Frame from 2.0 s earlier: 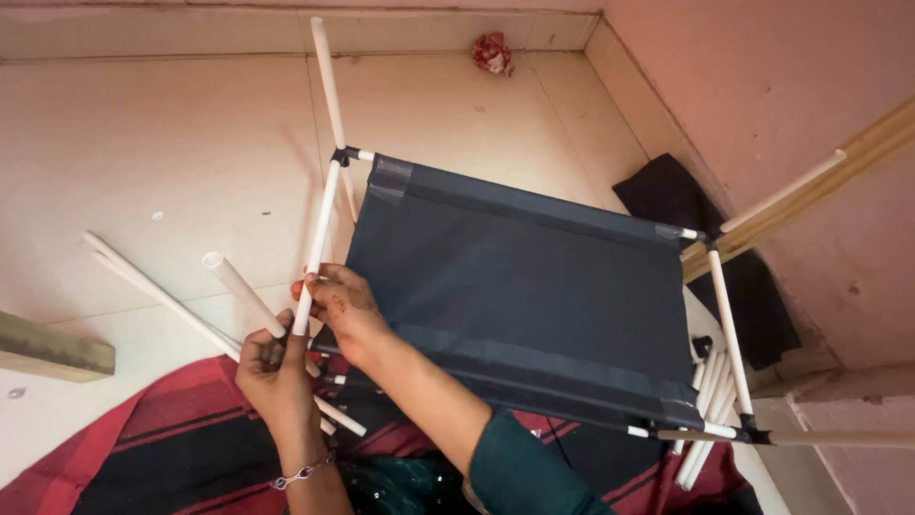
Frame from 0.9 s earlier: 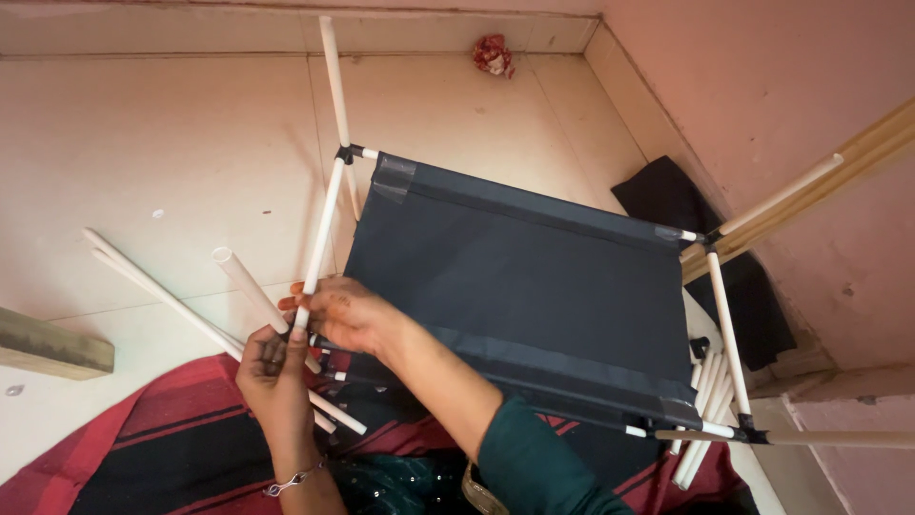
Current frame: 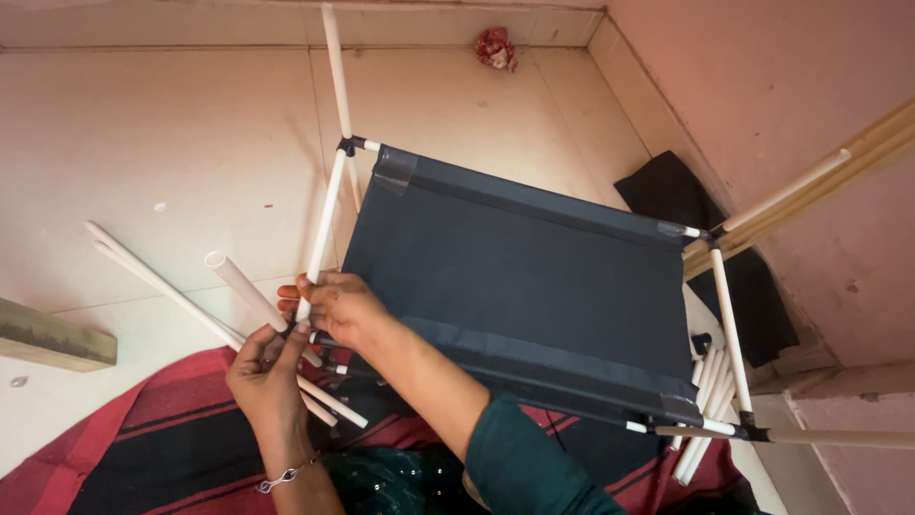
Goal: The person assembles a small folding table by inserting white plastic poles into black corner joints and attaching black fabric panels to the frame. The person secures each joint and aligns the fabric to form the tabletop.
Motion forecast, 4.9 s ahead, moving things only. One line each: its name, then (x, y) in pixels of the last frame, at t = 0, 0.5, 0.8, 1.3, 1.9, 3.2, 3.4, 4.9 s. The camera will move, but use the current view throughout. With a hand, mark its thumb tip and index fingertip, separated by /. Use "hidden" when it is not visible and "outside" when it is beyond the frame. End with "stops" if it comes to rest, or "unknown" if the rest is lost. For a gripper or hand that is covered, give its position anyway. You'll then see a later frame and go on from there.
right hand: (304, 290)/(298, 285) (300, 272)/(291, 282) (296, 267)/(287, 277) (293, 270)/(285, 280) (290, 265)/(282, 276) (284, 283)/(275, 296) (288, 287)/(288, 300) (299, 273)/(290, 288)

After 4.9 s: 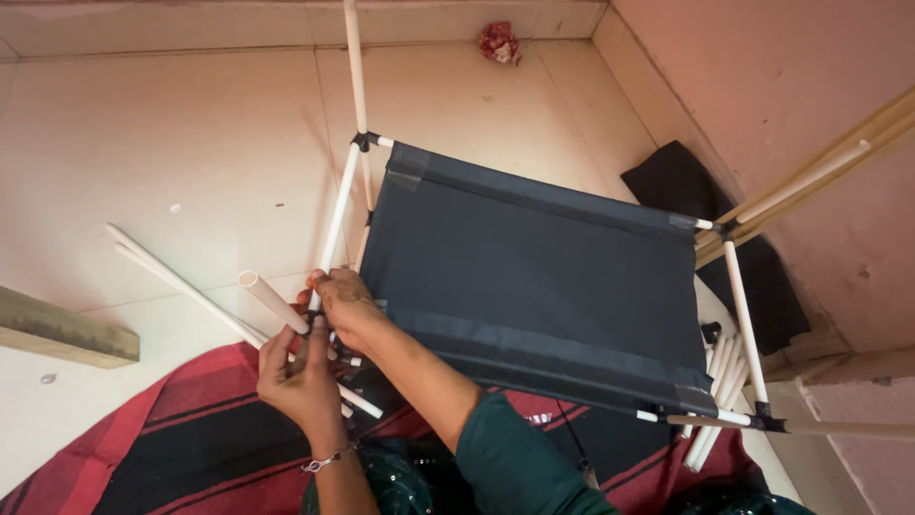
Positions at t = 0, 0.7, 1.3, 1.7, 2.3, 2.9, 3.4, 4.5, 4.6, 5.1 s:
white pole frame with black fabric panels: (532, 279) (534, 279) (533, 281) (533, 280) (548, 283) (548, 274) (551, 277) (546, 273) (546, 273) (552, 284)
white plastic pole: (336, 225) (337, 224) (336, 226) (334, 226) (332, 240) (354, 157) (323, 282) (347, 231) stops
left hand: (320, 324)/(299, 316) (321, 329)/(299, 320) (322, 326)/(301, 318) (319, 327)/(257, 335) (358, 165)/(341, 150) (356, 170)/(353, 169) (359, 167)/(357, 170) (392, 192)/(366, 160) (419, 245)/(404, 209) (503, 389)/(505, 366)
right hand: (314, 269)/(306, 283) (312, 270)/(307, 290) (311, 279)/(305, 294) (312, 279)/(327, 288) (381, 119)/(377, 97) (356, 113)/(356, 125) (353, 121)/(359, 131) (384, 155)/(391, 130) (410, 202)/(416, 170) (557, 391)/(556, 362)

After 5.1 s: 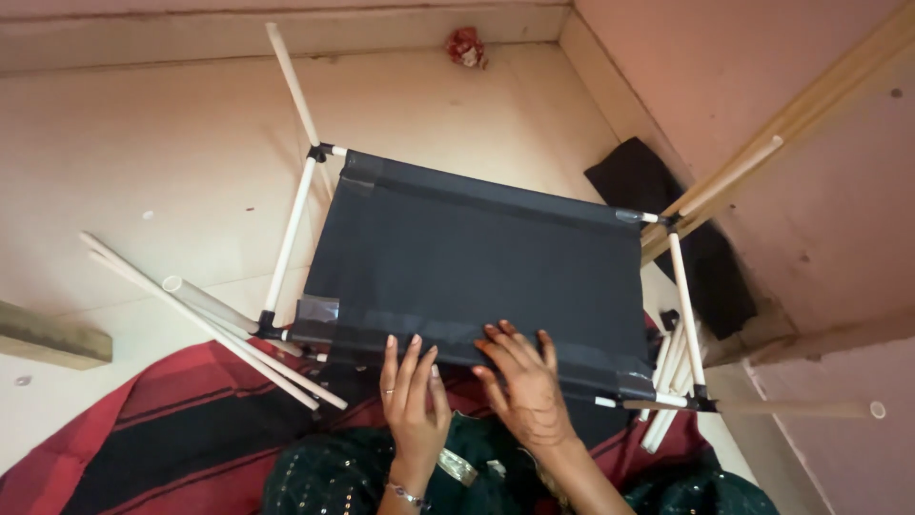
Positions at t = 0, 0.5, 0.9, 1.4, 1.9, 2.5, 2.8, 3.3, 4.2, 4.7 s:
white pole frame with black fabric panels: (479, 272) (483, 272) (485, 270) (478, 266) (483, 262) (483, 262) (493, 265) (511, 268) (568, 299) (568, 299)
left hand: (432, 369)/(433, 349) (447, 366)/(450, 347) (480, 389)/(489, 366) (479, 393)/(487, 370) (498, 406)/(503, 375) (696, 399)/(701, 372) (687, 395)/(692, 378) (693, 394)/(695, 380) (696, 446)/(715, 431) (890, 500)/(881, 439)
right hand: (481, 369)/(480, 343) (537, 384)/(529, 361) (568, 398)/(567, 374) (573, 382)/(557, 365) (632, 434)/(626, 421) (776, 399)/(772, 360) (766, 384)/(753, 377) (731, 384)/(721, 368) (707, 374)/(713, 361) (850, 442)/(852, 421)

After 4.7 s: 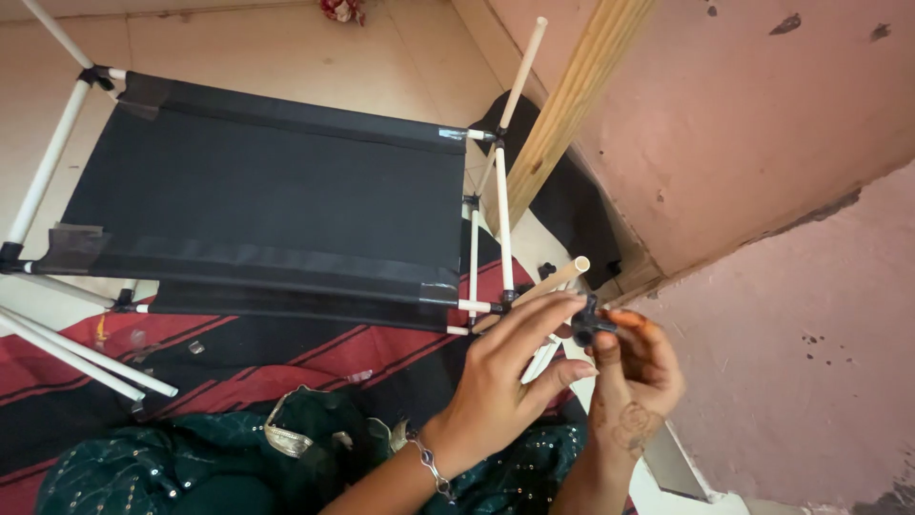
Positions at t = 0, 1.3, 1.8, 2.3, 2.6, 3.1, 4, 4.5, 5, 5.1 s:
black plastic corner joint: (589, 323) (585, 252) (588, 256) (590, 266) (589, 267) (588, 265) (578, 255) stops
left hand: (584, 366)/(575, 303) (581, 232)/(593, 219) (588, 241)/(603, 217) (593, 258)/(629, 250) (593, 261)/(634, 244) (598, 285)/(620, 236) (580, 283)/(580, 228) (585, 277)/(587, 235) (596, 276)/(586, 243) (594, 278)/(583, 247)
right hand: (604, 331)/(616, 314) (498, 293)/(509, 291) (497, 286)/(502, 287) (498, 283)/(492, 293) (498, 283)/(489, 297) (479, 290)/(502, 258) (481, 276)/(486, 263) (480, 279)/(489, 255) (483, 287)/(509, 256) (485, 288)/(511, 255)

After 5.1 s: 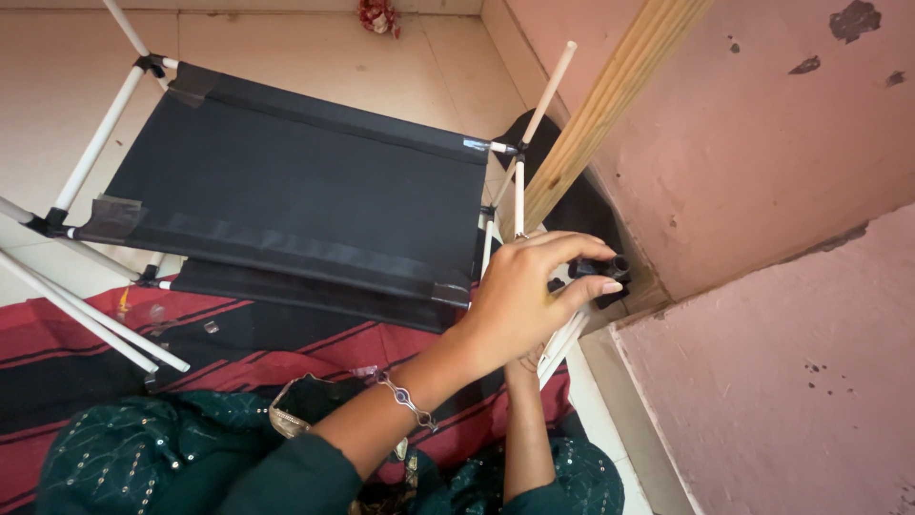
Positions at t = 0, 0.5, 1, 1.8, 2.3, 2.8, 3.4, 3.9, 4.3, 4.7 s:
left hand: (613, 288)/(604, 259) (612, 284)/(596, 255) (620, 293)/(596, 260) (614, 291)/(603, 260) (607, 290)/(598, 254) (596, 292)/(578, 224) (615, 292)/(597, 245) (607, 289)/(586, 242) (579, 295)/(559, 278) (526, 304)/(525, 288)
right hand: (501, 294)/(528, 265) (495, 298)/(510, 265) (497, 296)/(514, 264) (500, 295)/(520, 267) (501, 295)/(521, 268) (501, 297)/(521, 270) (499, 296)/(519, 270) (499, 299)/(518, 275) (536, 308)/(538, 286) (535, 311)/(525, 305)

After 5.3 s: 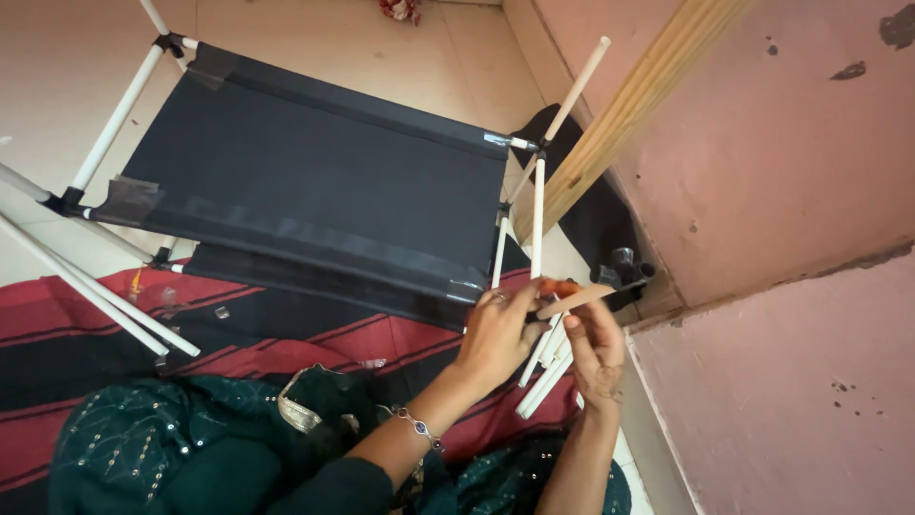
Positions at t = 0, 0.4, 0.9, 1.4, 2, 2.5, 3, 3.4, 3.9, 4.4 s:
black plastic corner joint: hidden hidden hidden hidden hidden hidden hidden hidden (526, 367) (447, 360)
left hand: (539, 325)/(542, 280) (537, 321)/(534, 302) (542, 324)/(536, 303) (542, 321)/(538, 303) (545, 322)/(542, 301) (542, 317)/(543, 294) (512, 390)/(529, 375) (489, 394)/(501, 370) (519, 386)/(524, 342) (442, 357)/(442, 344)
right hand: (569, 315)/(571, 286) (561, 308)/(566, 288) (625, 309)/(664, 261) (625, 279)/(627, 254) (624, 278)/(630, 252) (566, 315)/(577, 278) (559, 317)/(556, 311) (536, 315)/(534, 297) (534, 354)/(530, 347) (461, 390)/(452, 351)

